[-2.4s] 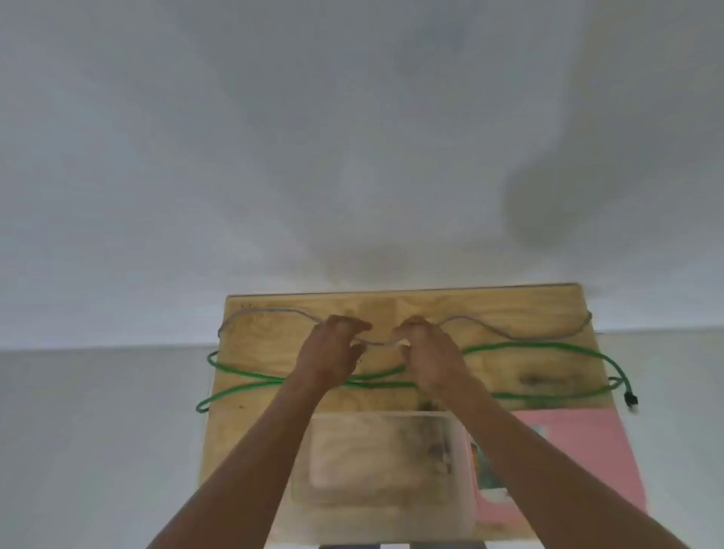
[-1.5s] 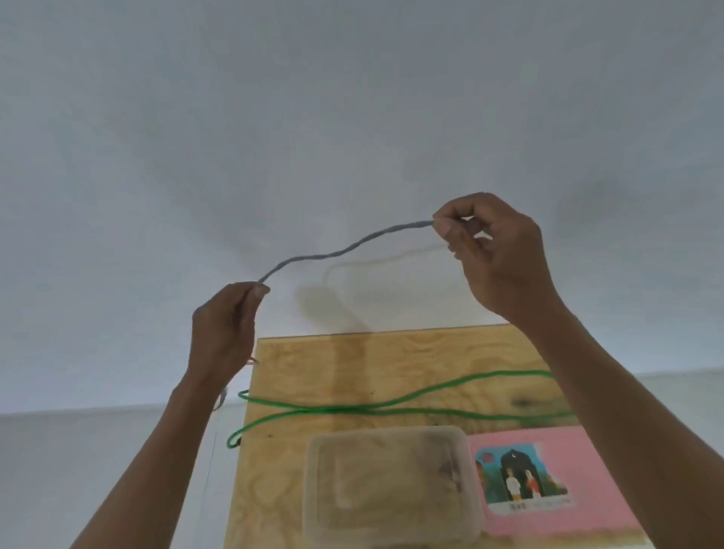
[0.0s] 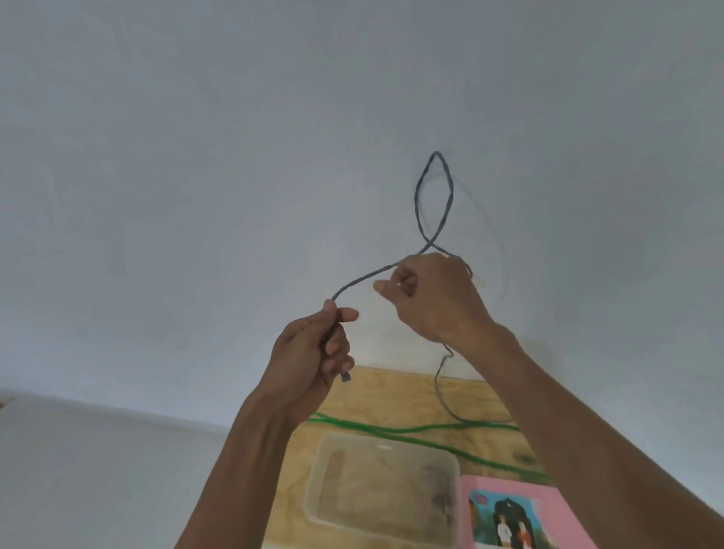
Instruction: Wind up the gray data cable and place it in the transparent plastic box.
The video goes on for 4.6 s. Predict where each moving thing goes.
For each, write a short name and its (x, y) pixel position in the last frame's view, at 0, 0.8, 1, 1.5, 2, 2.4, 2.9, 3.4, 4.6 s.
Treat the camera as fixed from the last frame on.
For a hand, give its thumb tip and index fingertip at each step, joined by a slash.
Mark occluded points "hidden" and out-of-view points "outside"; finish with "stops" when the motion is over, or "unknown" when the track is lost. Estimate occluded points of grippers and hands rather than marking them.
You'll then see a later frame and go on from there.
gray data cable: (430, 243) (420, 253) (428, 262) (461, 331) (376, 278) (375, 236) (383, 270) (405, 254) (379, 217)
left hand: (333, 304)/(360, 321) (351, 213)/(378, 218) (347, 200)/(375, 211) (367, 249)/(371, 276) (385, 230)/(408, 259) (377, 200)/(396, 201) (388, 238)/(410, 268) (414, 218)/(441, 229) (373, 164)/(410, 184)
right hand: (379, 280)/(395, 290) (361, 273)/(363, 281) (355, 268)/(346, 275) (364, 248)/(366, 257) (390, 219)/(390, 215) (380, 263)/(365, 280) (383, 245)/(392, 246) (401, 229)/(392, 245) (388, 262)/(373, 265)

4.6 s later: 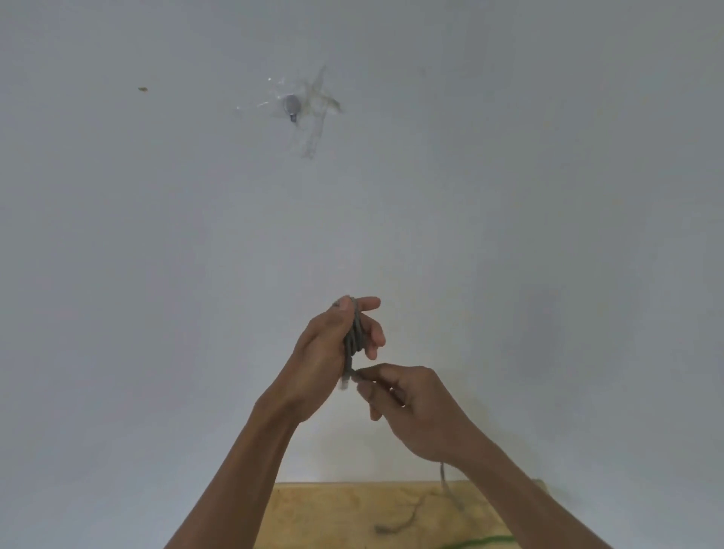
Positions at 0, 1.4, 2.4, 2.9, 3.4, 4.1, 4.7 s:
gray data cable: (354, 336) (359, 335) (403, 350) (358, 336) (398, 355) (382, 383) (407, 370)
left hand: (348, 293)/(380, 305) (353, 288)/(399, 309) (376, 303)/(447, 344) (345, 299)/(392, 331) (386, 315)/(435, 362) (380, 338)/(407, 389) (405, 333)/(440, 381)
right hand: (365, 379)/(350, 382) (373, 384)/(382, 400) (393, 352)/(397, 365) (380, 377)/(367, 376) (385, 354)/(390, 352) (390, 352)/(387, 352) (394, 337)/(381, 349)

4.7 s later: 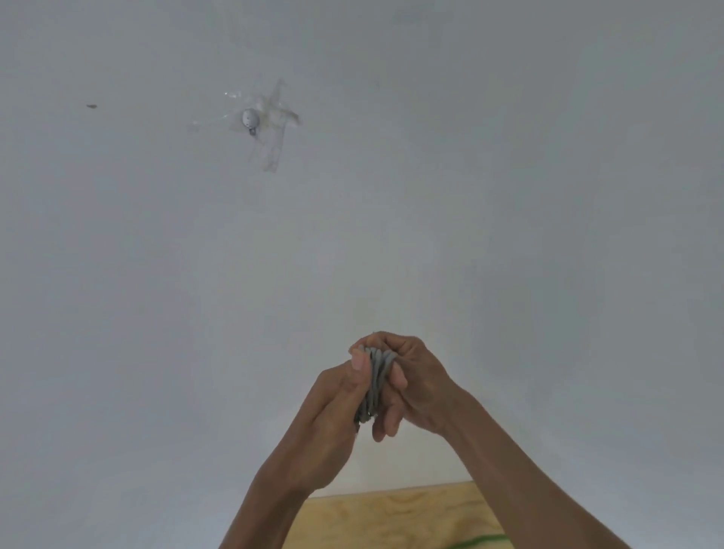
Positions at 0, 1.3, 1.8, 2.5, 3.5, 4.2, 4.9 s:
gray data cable: (374, 380) (313, 352) (352, 373) (352, 372) (328, 366) (351, 399) (326, 394)
left hand: (365, 344)/(407, 389) (335, 310)/(323, 382) (308, 318)/(313, 377) (313, 314)/(313, 373) (292, 324)/(309, 373) (312, 343)/(326, 396) (290, 338)/(310, 387)
right hand: (364, 347)/(350, 360) (350, 335)/(327, 348) (364, 330)/(325, 351) (361, 332)/(346, 337) (320, 399)/(318, 375) (354, 336)/(353, 347) (310, 398)/(303, 386)

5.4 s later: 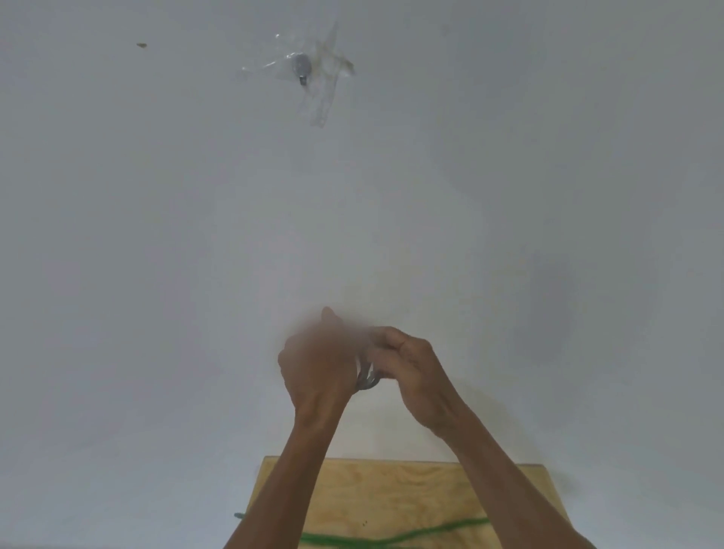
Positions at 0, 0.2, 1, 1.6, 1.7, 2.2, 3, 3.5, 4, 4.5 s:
gray data cable: (366, 370) (364, 350) (355, 348) (345, 355) (350, 364) (354, 371) (332, 382) (336, 394) (329, 460) (323, 540)
left hand: (325, 307)/(348, 362) (326, 304)/(348, 357) (331, 313)/(346, 355) (309, 322)/(339, 365) (315, 325)/(337, 359) (338, 325)/(348, 359) (307, 327)/(320, 371) (316, 345)/(320, 399) (310, 407)/(321, 455) (299, 497)/(320, 531)
right hand: (366, 352)/(350, 341) (365, 356)/(352, 334) (357, 338)/(356, 317) (339, 352)/(338, 337) (341, 362)/(328, 351) (358, 386)/(337, 363) (360, 374)/(353, 374) (343, 411)/(341, 406) (337, 474)/(339, 467) (333, 547)/(342, 524)

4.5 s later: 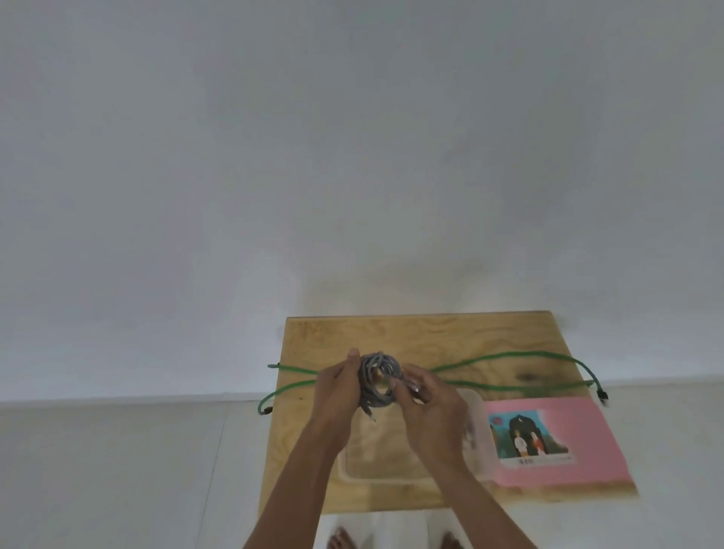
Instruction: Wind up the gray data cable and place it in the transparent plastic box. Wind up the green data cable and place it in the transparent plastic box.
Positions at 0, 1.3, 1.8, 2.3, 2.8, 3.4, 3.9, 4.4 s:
gray data cable: (379, 379) (363, 418) stops
green data cable: (447, 366) (447, 366) (447, 366) (447, 366) (447, 366) (443, 289) (394, 234) (443, 206)
left hand: (353, 347)/(377, 373) (355, 413)/(342, 388) (354, 412)/(341, 387) (340, 372)/(334, 359) (380, 360)/(380, 358) (370, 342)/(369, 344) (334, 263)/(334, 271) (321, 249)/(319, 276)
right hand: (393, 384)/(400, 366) (379, 418)/(376, 427) (392, 423)/(386, 426) (414, 384)/(410, 386) (446, 362)/(430, 359) (442, 340)/(424, 333) (378, 271)/(365, 243) (446, 195)/(438, 187)

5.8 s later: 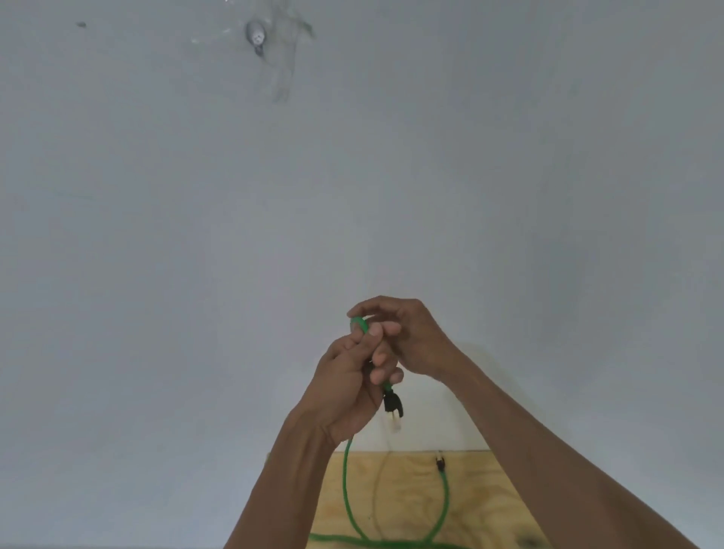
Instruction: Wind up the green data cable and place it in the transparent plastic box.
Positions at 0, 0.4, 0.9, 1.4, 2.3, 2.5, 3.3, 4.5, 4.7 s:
green data cable: (347, 453) (393, 399) (428, 398) (411, 306) (414, 305) (409, 288) (409, 324) (375, 302) (391, 331)
left hand: (383, 329)/(404, 334) (355, 289)/(378, 282) (364, 282)/(374, 270) (368, 311)/(374, 328) (419, 272)/(437, 286) (402, 259)/(424, 263) (400, 277)/(431, 333) (382, 280)/(392, 296) (389, 290)/(414, 338)
right hand: (377, 332)/(357, 323) (371, 331)/(360, 335) (377, 336)/(363, 331) (393, 319)/(388, 309) (407, 309)/(413, 328) (403, 330)/(394, 344) (405, 297)/(414, 282) (395, 338)/(383, 329) (397, 308)/(397, 299)

